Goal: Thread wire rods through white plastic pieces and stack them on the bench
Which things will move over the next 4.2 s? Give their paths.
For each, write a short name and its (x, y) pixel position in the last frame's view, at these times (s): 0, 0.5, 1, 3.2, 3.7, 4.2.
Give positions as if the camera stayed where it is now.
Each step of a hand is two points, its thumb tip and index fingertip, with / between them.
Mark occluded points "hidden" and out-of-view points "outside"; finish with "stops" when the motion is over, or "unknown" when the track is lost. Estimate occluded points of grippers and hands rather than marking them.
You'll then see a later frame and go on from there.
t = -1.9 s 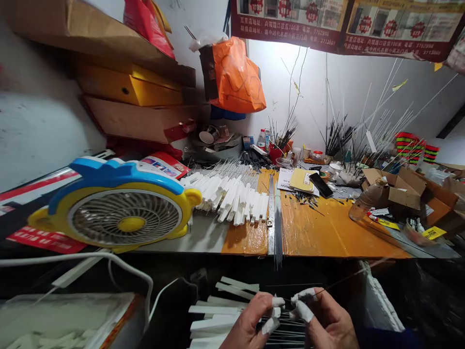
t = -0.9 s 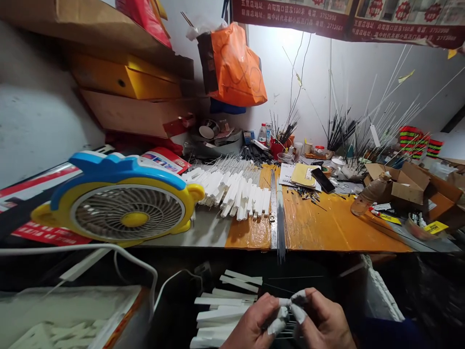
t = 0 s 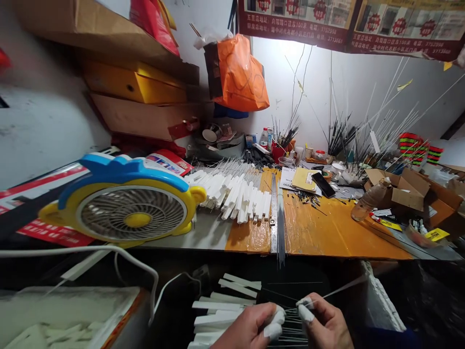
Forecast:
bundle of white plastic pieces on wire rods: (222, 315) (222, 315) (243, 320) (218, 348) (220, 346) (218, 344)
left hand: (283, 333)/(271, 335) (241, 336)/(250, 334) (246, 300)/(254, 280) outside/(239, 334) outside/(239, 333) outside/(239, 331)

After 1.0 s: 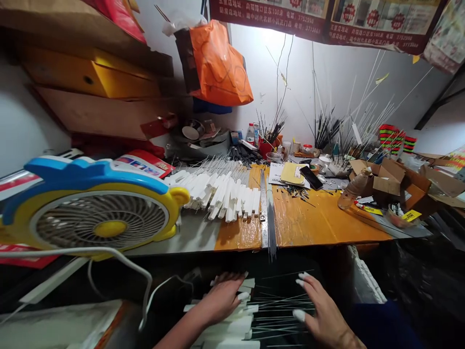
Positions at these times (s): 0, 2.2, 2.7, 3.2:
bundle of white plastic pieces on wire rods: (236, 315) (211, 346) (214, 343) (211, 342)
left hand: (241, 296)/(248, 276) outside/(235, 330) outside/(236, 329) outside/(235, 326)

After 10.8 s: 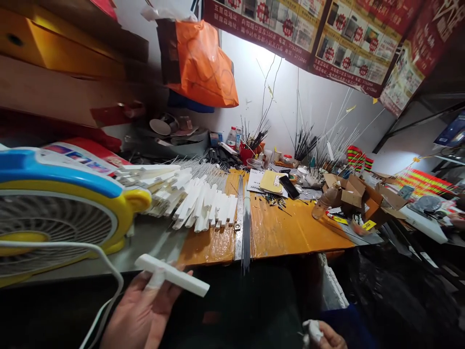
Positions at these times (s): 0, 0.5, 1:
white plastic piece: hidden (196, 300) (219, 308)

